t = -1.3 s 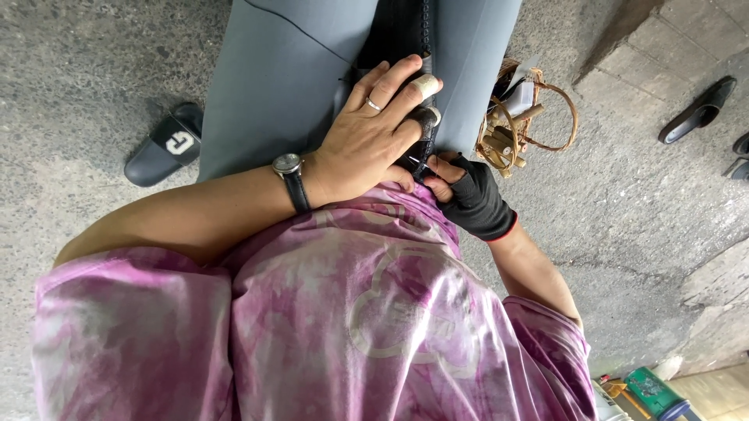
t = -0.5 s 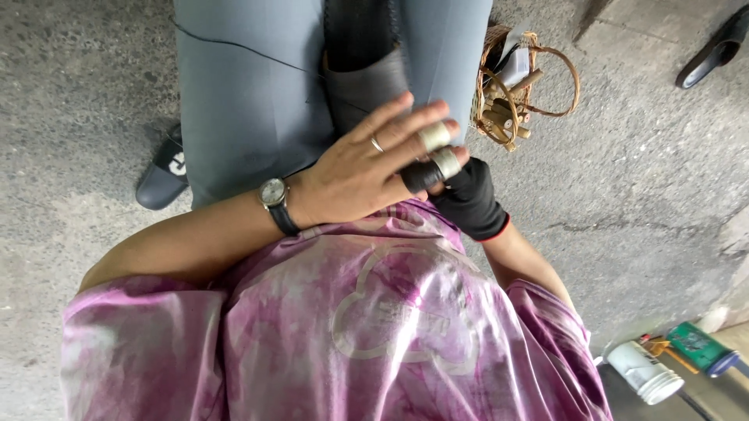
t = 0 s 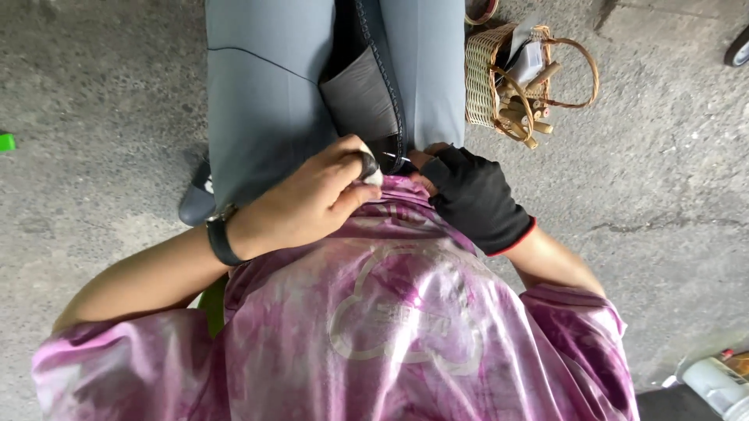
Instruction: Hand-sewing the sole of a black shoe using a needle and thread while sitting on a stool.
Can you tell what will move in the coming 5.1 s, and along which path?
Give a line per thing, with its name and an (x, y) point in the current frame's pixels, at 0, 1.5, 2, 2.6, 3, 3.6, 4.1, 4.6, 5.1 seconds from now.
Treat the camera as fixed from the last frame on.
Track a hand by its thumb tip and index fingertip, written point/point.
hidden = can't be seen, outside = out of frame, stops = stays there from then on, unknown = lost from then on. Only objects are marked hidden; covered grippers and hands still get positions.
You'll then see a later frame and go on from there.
wooden-handled sewing awl: (405, 159) hidden (594, 155) (589, 129) (446, 173) (437, 175) (428, 171) (419, 167) (412, 163)
black sewing thread: (281, 66) (279, 118) (432, 172) (334, 134) (449, 129) (447, 122) (280, 115) (274, 116) (274, 116)
left hand: (379, 189)/(360, 188) (392, 192)/(390, 154) (379, 165)/(358, 166) (132, 61)/(136, 39) (382, 197)/(395, 205) (393, 187)/(355, 174) (127, 75)/(147, 64) (392, 176)/(372, 145) (397, 187)/(378, 150)
right hand: (413, 174)/(415, 162) (413, 194)/(410, 181) (584, 180)/(568, 190) (571, 113)/(573, 117) (416, 168)/(412, 161) (409, 167)/(401, 162) (448, 173)/(419, 151) (455, 163)/(409, 146) (416, 174)/(402, 150)

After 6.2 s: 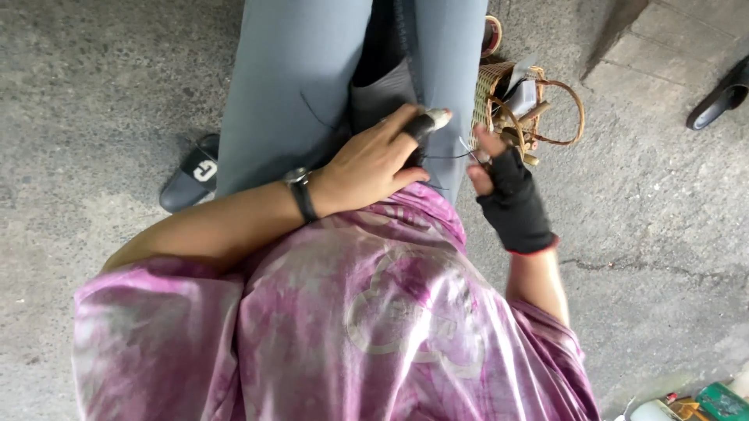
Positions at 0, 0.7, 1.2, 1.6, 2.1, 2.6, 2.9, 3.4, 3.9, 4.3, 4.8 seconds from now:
black slide sandal with stitched sole: (386, 84) (393, 88) (395, 85) (389, 79) (415, 101) (417, 118) (412, 124) (374, 125) (349, 124) (364, 111) (328, 19)
wooden-handled sewing awl: (480, 157) (483, 152) (572, 182) (452, 161) (512, 137) (517, 151) (507, 151) (512, 158) (467, 165) (474, 150) (433, 140)
black sewing thread: (445, 157) (448, 184) (449, 198) (456, 195) (467, 191) (480, 186) (480, 124) (480, 124) (480, 124) hidden hidden
left hand: (431, 176)/(417, 140) (428, 180)/(433, 147) (418, 180)/(438, 146) (426, 192)/(455, 123) (435, 163)/(431, 114) (429, 175)/(440, 131) (437, 180)/(436, 142) (369, 157)/(366, 98) (226, 86)/(228, 66) (267, 76)/(285, 38) outside
right hand: (475, 169)/(478, 132) (500, 131)/(486, 132) (564, 167)/(563, 169) (415, 172)/(448, 142) (499, 127)/(489, 129) (500, 152)/(493, 137) (493, 147)/(489, 135) (501, 148)/(497, 144) (453, 158)/(454, 139) (457, 148)/(451, 127) (411, 143)/(411, 130)

